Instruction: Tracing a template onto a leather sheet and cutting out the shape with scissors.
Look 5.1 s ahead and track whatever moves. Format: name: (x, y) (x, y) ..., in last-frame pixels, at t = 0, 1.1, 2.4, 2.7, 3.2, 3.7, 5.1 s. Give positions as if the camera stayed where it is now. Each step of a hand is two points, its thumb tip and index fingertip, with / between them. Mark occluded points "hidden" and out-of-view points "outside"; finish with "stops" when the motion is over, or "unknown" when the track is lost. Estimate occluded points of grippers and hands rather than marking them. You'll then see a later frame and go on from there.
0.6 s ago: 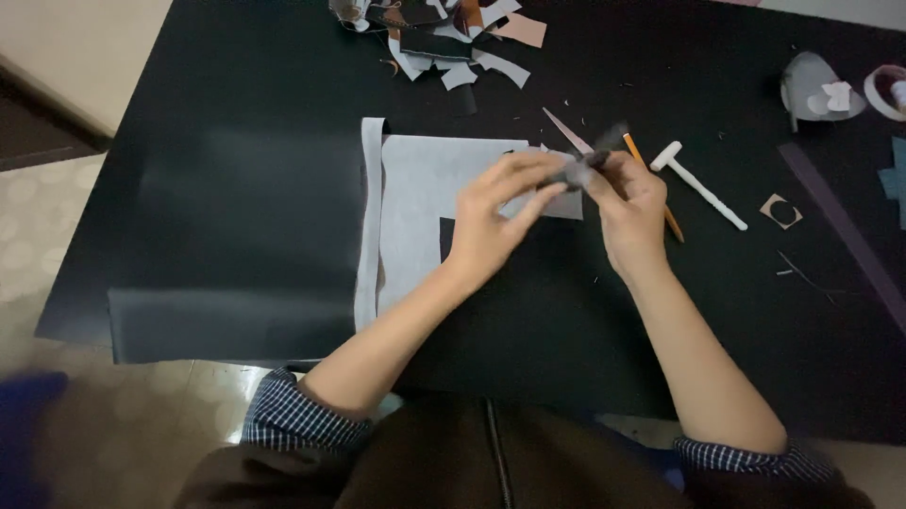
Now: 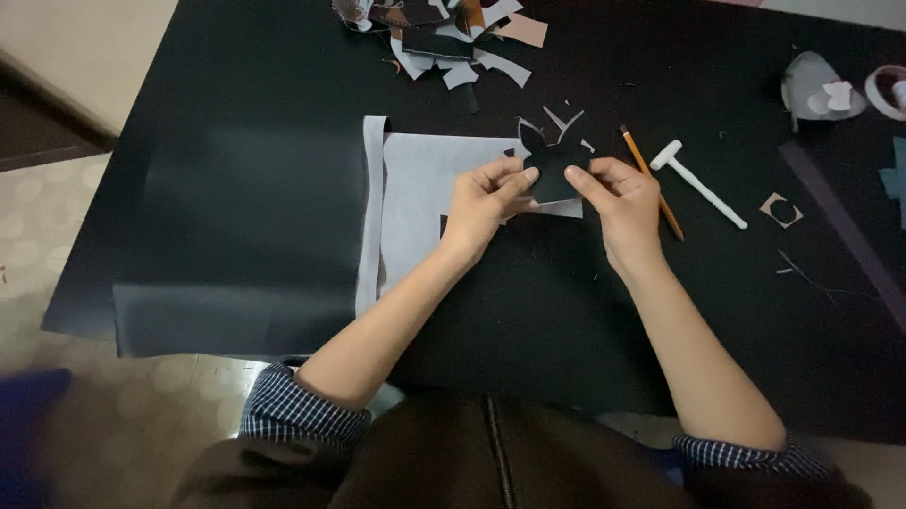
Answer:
black leather bunny cutout: (551, 164) (556, 165) (554, 171) (556, 166) (590, 153) (578, 154) (547, 173)
gray bunny-shaped template: (552, 160) (540, 161) (530, 157) (531, 159) (528, 164) (523, 167) (549, 165)
left hand: (533, 171)/(533, 165) (517, 151)/(516, 151) (534, 183)/(528, 165) (532, 174)/(520, 187) (521, 172)/(494, 147) (498, 158)/(497, 137) (531, 167)/(532, 145)
right hand: (562, 166)/(567, 176) (563, 171)/(565, 177) (555, 176)/(571, 164) (568, 169)/(573, 165) (610, 153)/(636, 114) (598, 162)/(644, 113) (566, 164)/(570, 167)

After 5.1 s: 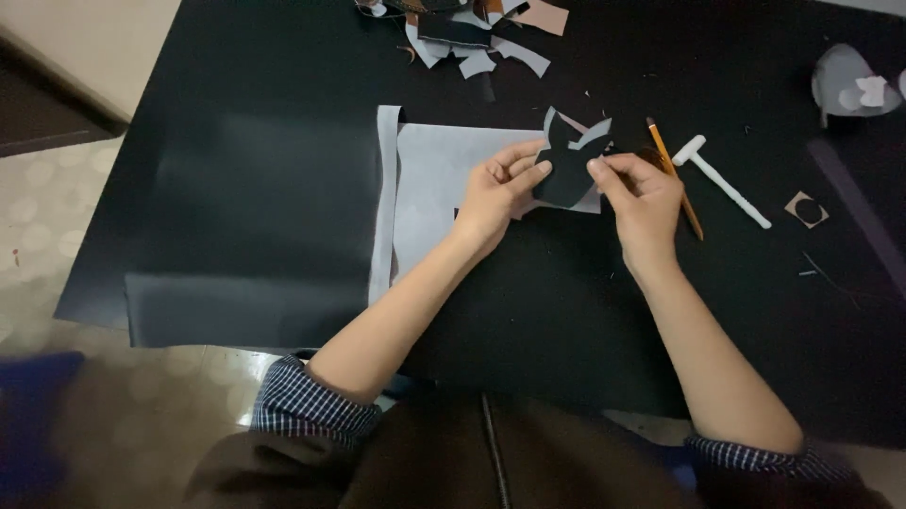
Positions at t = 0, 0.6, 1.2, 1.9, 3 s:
black leather bunny cutout: (568, 170) (569, 168) (577, 163) (575, 165) (506, 119)
metal scissors: (607, 147) (607, 147) hidden hidden (641, 121)
left hand: (552, 163)/(553, 139) (554, 163)/(553, 142) (557, 181)/(558, 171) (559, 178)/(548, 178) (500, 129)/(490, 137)
right hand: (589, 160)/(592, 163) (596, 156)/(591, 168) (601, 154)/(601, 156) (606, 160)/(597, 163) (649, 162)/(642, 157)

